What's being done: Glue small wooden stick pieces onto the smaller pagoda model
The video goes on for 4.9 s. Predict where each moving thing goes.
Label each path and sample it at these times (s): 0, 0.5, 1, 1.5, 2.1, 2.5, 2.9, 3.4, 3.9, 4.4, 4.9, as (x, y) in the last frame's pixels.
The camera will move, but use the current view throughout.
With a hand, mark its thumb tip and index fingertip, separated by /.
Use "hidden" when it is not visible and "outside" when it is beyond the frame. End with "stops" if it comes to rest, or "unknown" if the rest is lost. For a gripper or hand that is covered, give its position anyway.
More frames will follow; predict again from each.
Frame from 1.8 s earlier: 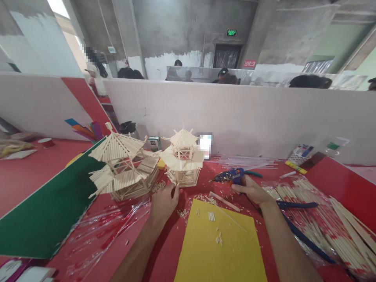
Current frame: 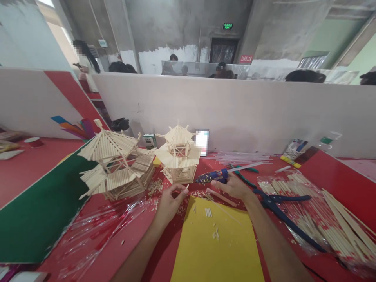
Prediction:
blue hot glue gun: (218, 176) (215, 177) (215, 178) (215, 178) (219, 170) (224, 168) (231, 172) (225, 170) (223, 173) stops
short wooden stick piece: (187, 187) (187, 188) (188, 188) (188, 188) (189, 190) (188, 190) (185, 187) (174, 186) (177, 183) stops
left hand: (189, 190)/(187, 193) (189, 191)/(187, 195) (188, 191)/(187, 195) (188, 191)/(187, 195) (188, 193)/(187, 197) (187, 191)/(187, 195) (183, 190)/(183, 193) (174, 189)/(173, 193) (176, 187)/(174, 191) stops
right hand: (212, 182)/(212, 184) (209, 184)/(209, 186) (209, 183)/(212, 189) (209, 184)/(213, 189) (213, 178)/(218, 186) (220, 173)/(222, 181) (227, 184)/(225, 179) (223, 180)/(225, 182) (222, 183)/(227, 184) stops

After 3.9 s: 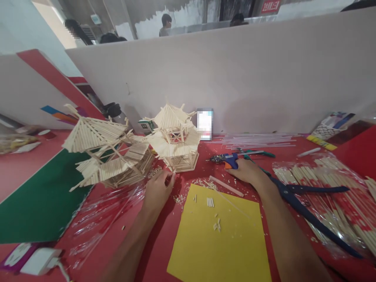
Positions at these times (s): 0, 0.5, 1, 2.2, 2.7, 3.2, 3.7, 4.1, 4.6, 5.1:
short wooden stick piece: (175, 172) (174, 172) (174, 172) (172, 170) (168, 170) (163, 170) stops
left hand: (174, 176)/(172, 180) (174, 175)/(172, 179) (173, 174)/(171, 179) (173, 173)/(171, 173) (165, 175)/(164, 170) (162, 174)/(164, 169) (163, 174)/(165, 169) (164, 174)/(167, 169) stops
right hand: (227, 170)/(233, 171) (227, 170)/(233, 171) (227, 170)/(233, 171) (186, 159)/(182, 153) (177, 161)/(176, 161) (171, 162)/(172, 164) (171, 164)/(169, 164) (172, 163)/(171, 165) (172, 163)/(173, 167) (172, 164)/(173, 168)

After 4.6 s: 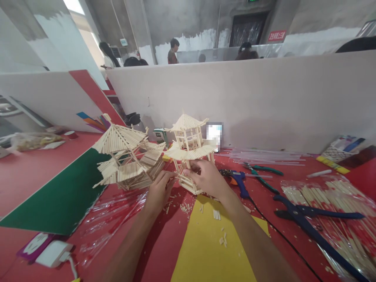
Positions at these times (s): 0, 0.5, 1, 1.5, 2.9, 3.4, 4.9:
left hand: (175, 180)/(178, 176) (175, 181)/(177, 178) (175, 181)/(178, 179) (175, 181)/(177, 179) (174, 187)/(172, 178) (177, 187)/(178, 178) (178, 188)/(183, 186)
right hand: (185, 171)/(185, 174) (185, 171)/(185, 175) (186, 171)/(187, 176) (186, 172)/(189, 177) (202, 165)/(204, 170) (198, 166)/(200, 170) (194, 169)/(195, 173)

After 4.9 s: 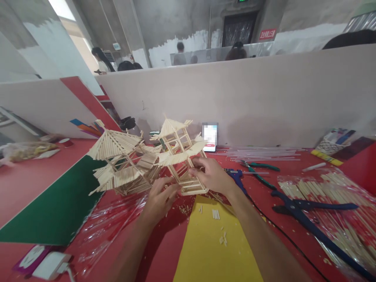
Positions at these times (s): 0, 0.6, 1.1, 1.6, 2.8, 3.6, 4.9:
right hand: (190, 170)/(191, 174) (190, 170)/(192, 174) (188, 168)/(190, 173) (189, 168)/(189, 173) (192, 170)/(189, 171) (193, 173)/(191, 174) (239, 177)/(238, 182)

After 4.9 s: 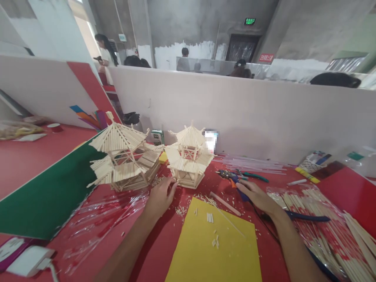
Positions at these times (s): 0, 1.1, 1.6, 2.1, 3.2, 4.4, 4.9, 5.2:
blue hot glue gun: (234, 179) (209, 188) (198, 189) (198, 190) (196, 192) (199, 189) (217, 184) (232, 179)
right hand: (235, 184)/(233, 188) (205, 193)/(206, 194) (196, 193)/(195, 192) (194, 194)/(192, 188) (194, 196)/(194, 190) (198, 193)/(195, 193) (213, 194)/(213, 194) (231, 192)/(235, 195)

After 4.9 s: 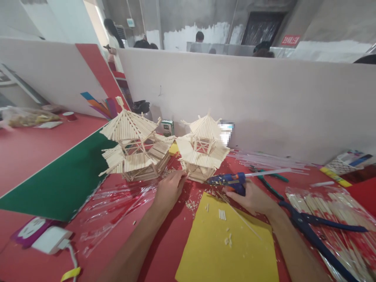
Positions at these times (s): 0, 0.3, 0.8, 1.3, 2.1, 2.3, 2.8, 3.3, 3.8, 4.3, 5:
blue hot glue gun: (233, 180) (249, 176) (248, 178) (253, 179) stops
left hand: (185, 179)/(186, 177) (185, 179)/(185, 177) (178, 178)/(180, 174) (178, 178)/(181, 165) (181, 177)/(185, 168) (181, 176)/(185, 169) (182, 174)/(185, 172) stops
right hand: (227, 191)/(227, 191) (247, 190)/(251, 193) (248, 186)/(253, 185) (210, 175)/(210, 160) (200, 161)/(202, 159) stops

